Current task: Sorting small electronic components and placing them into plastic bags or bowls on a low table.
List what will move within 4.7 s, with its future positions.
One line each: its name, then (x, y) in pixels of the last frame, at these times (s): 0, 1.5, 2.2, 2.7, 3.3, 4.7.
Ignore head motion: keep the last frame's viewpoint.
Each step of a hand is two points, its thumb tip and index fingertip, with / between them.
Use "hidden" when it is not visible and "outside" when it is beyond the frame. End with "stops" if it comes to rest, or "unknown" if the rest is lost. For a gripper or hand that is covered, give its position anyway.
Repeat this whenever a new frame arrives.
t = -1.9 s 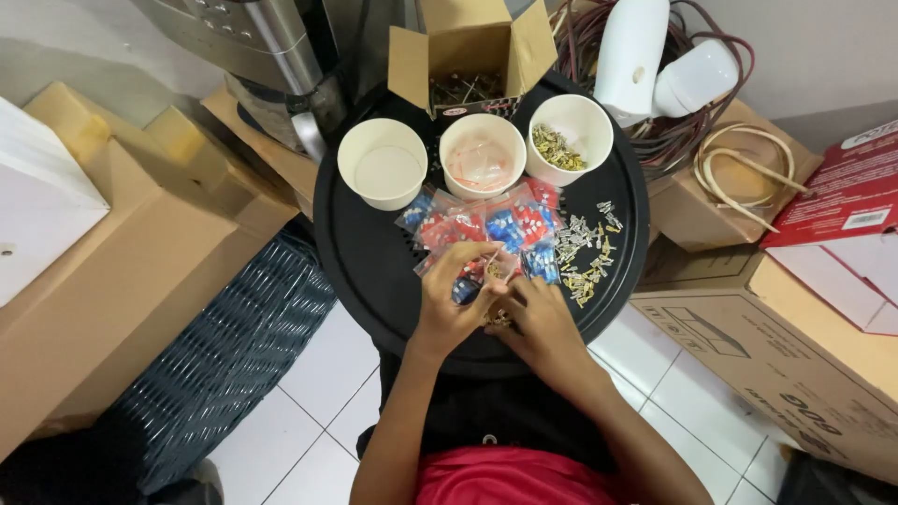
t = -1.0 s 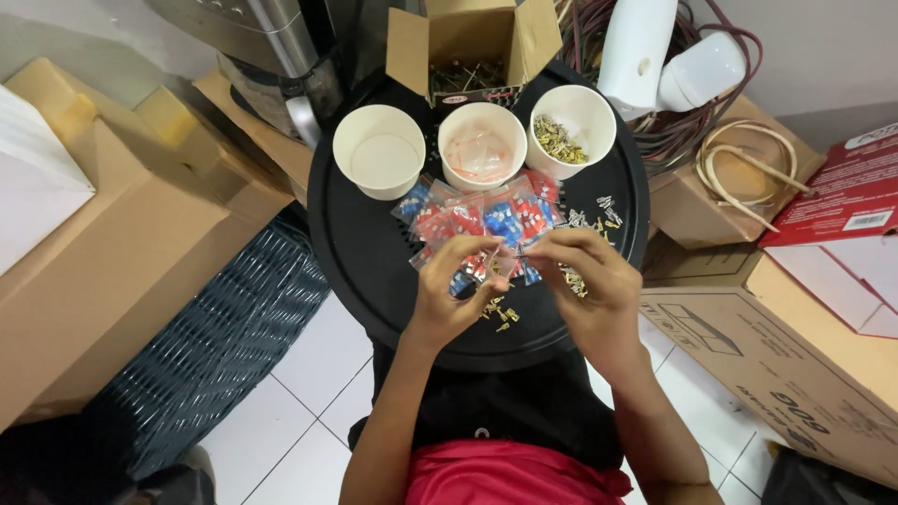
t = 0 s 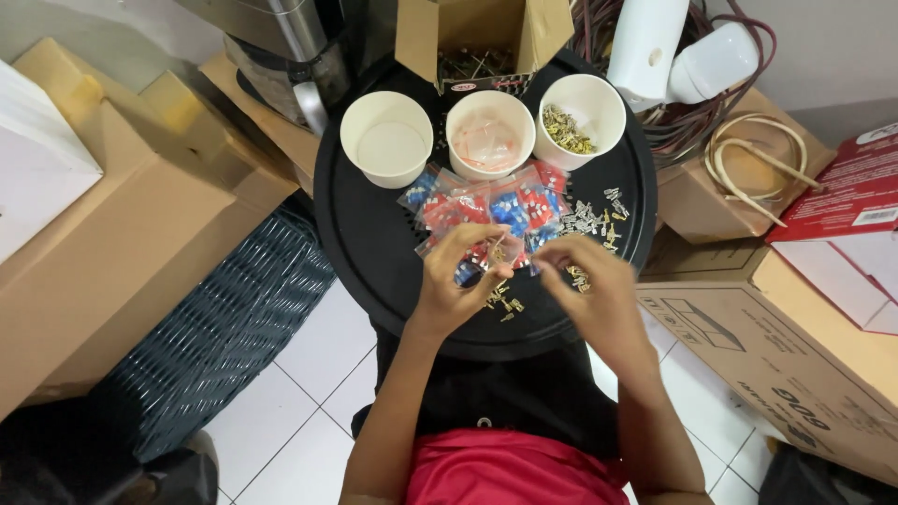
right hand: (534, 268)/(531, 258) (516, 247)/(517, 236) (503, 305)/(511, 291) (535, 275)/(536, 269) (508, 246)/(501, 239) (497, 294)/(494, 292)

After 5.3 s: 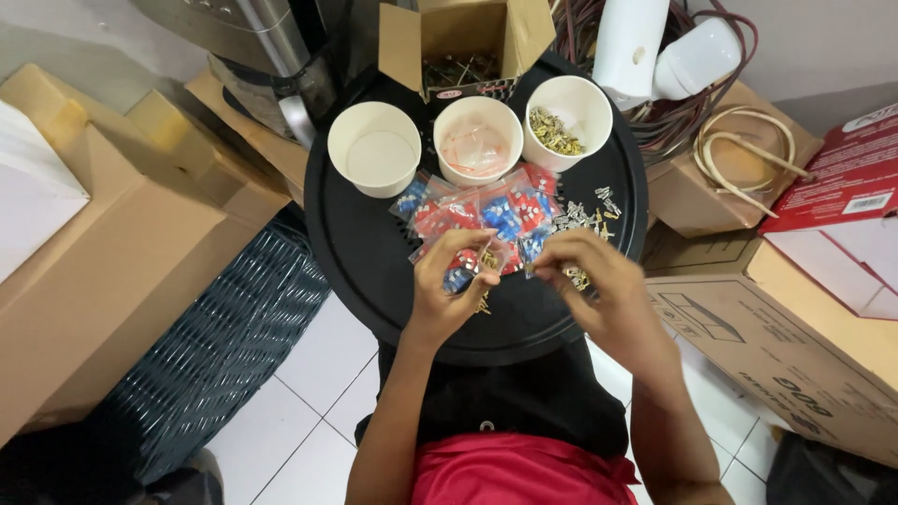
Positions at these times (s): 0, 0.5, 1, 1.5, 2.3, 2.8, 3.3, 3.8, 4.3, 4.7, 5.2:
left hand: (501, 276)/(493, 233) (505, 278)/(493, 237) (491, 271)/(480, 232) (499, 272)/(488, 234) (502, 276)/(492, 234) (502, 276)/(493, 235) (507, 281)/(496, 238) (507, 284)/(496, 237) (510, 278)/(500, 241) (514, 273)/(500, 227) (523, 272)/(510, 234)
right hand: (536, 275)/(532, 265) (509, 255)/(485, 247) (473, 308)/(472, 291) (505, 292)/(490, 283) (508, 280)/(504, 262) (481, 306)/(482, 293) (489, 301)/(477, 298) (492, 303)/(476, 294) (537, 262)/(539, 257) (519, 238)/(522, 225) (518, 256)/(509, 255)

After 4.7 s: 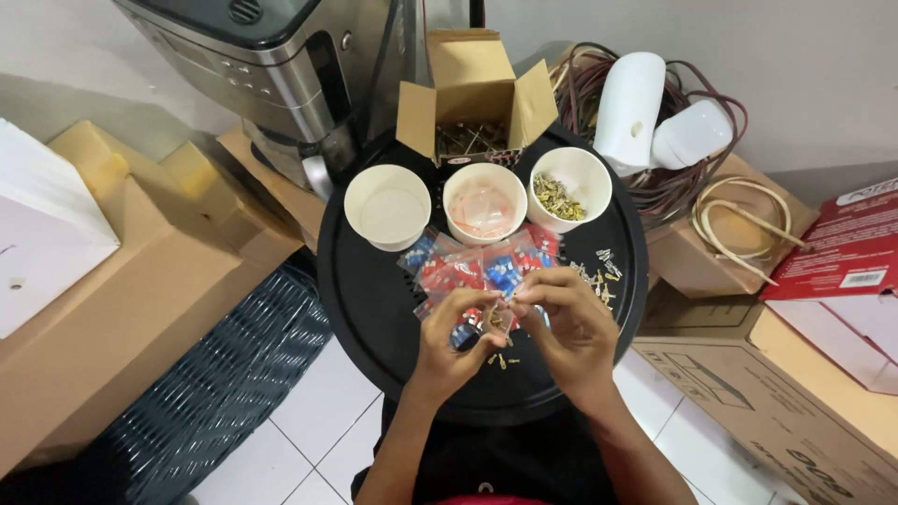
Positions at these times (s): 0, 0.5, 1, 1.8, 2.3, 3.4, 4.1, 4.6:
small clear zip bag of gold terminals: (497, 318) (500, 321) (492, 316) (491, 316) (491, 316) (489, 315) (489, 319) (479, 314)
left hand: (509, 338)/(498, 292) (518, 338)/(507, 300) (496, 333)/(489, 296) (490, 334)/(489, 297) (496, 337)/(490, 295) (497, 336)/(488, 295) (496, 338)/(490, 296) (468, 330)/(485, 287)
right hand: (514, 305)/(517, 294) (513, 325)/(503, 324) (520, 374)/(512, 342) (488, 379)/(462, 350) (497, 361)/(483, 351) (526, 313)/(527, 303) (506, 319)/(488, 316) (498, 369)/(498, 365)

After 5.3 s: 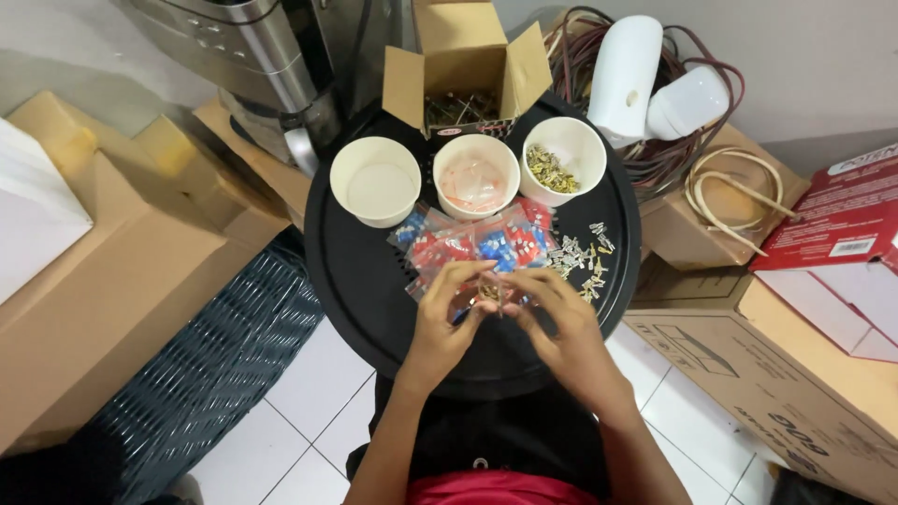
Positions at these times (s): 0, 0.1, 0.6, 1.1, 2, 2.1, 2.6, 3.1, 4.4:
small clear zip bag of gold terminals: (491, 292) (489, 286) (481, 262) (489, 265) (477, 285) stops
left hand: (499, 302)/(496, 260) (501, 295)/(491, 262) (490, 246)/(473, 210) (490, 241)/(480, 210) (586, 266)/(612, 251) (577, 269)/(615, 242) (571, 215)/(588, 199) (569, 216)/(586, 202) (565, 227)/(587, 215)
right hand: (507, 306)/(497, 278) (502, 305)/(497, 272) (496, 255)/(495, 238) (509, 245)/(513, 224) (622, 266)/(620, 258) (620, 258)/(616, 248) (615, 251)/(615, 244) (619, 242)/(615, 235) (603, 243)/(609, 254)

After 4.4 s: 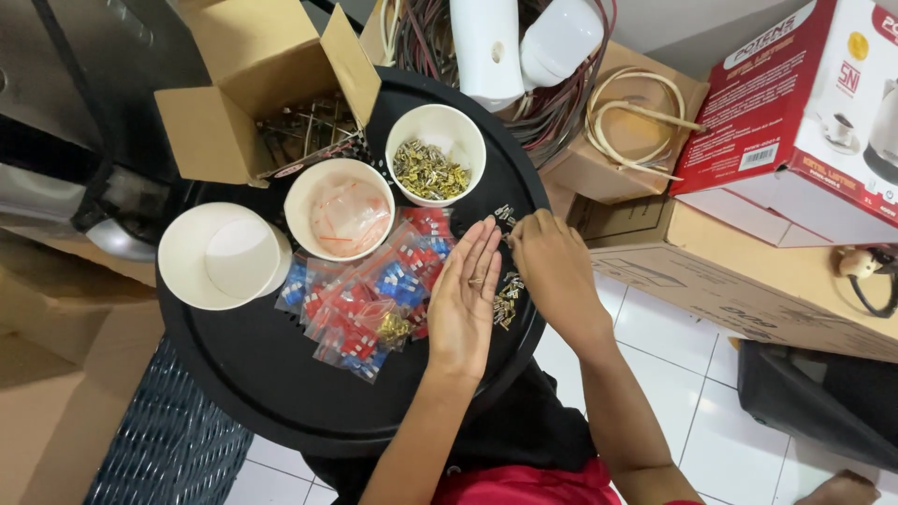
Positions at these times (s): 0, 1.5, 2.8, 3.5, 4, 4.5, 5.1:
left hand: (457, 251)/(480, 223) (435, 254)/(474, 230) (419, 255)/(455, 218) (423, 255)/(461, 220) (422, 254)/(460, 219) (422, 259)/(454, 236) (424, 257)/(456, 235)
right hand: (512, 239)/(522, 247) (504, 262)/(505, 262) (510, 234)/(513, 233) (501, 237)/(522, 236) (509, 255)/(505, 252) (486, 237)/(492, 232) (495, 242)/(504, 239)

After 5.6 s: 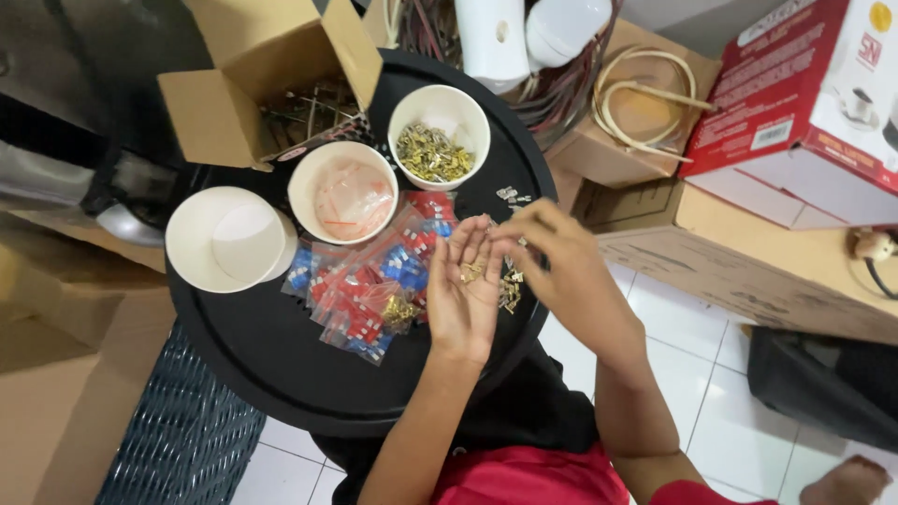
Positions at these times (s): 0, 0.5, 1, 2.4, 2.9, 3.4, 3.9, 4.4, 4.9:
right hand: (495, 246)/(489, 241) (508, 276)/(504, 269) (514, 250)/(518, 249) (504, 278)/(487, 268) (526, 241)/(525, 240) (510, 240)/(510, 234) (534, 246)/(515, 241) (521, 238)/(520, 236) (524, 302)/(526, 292)

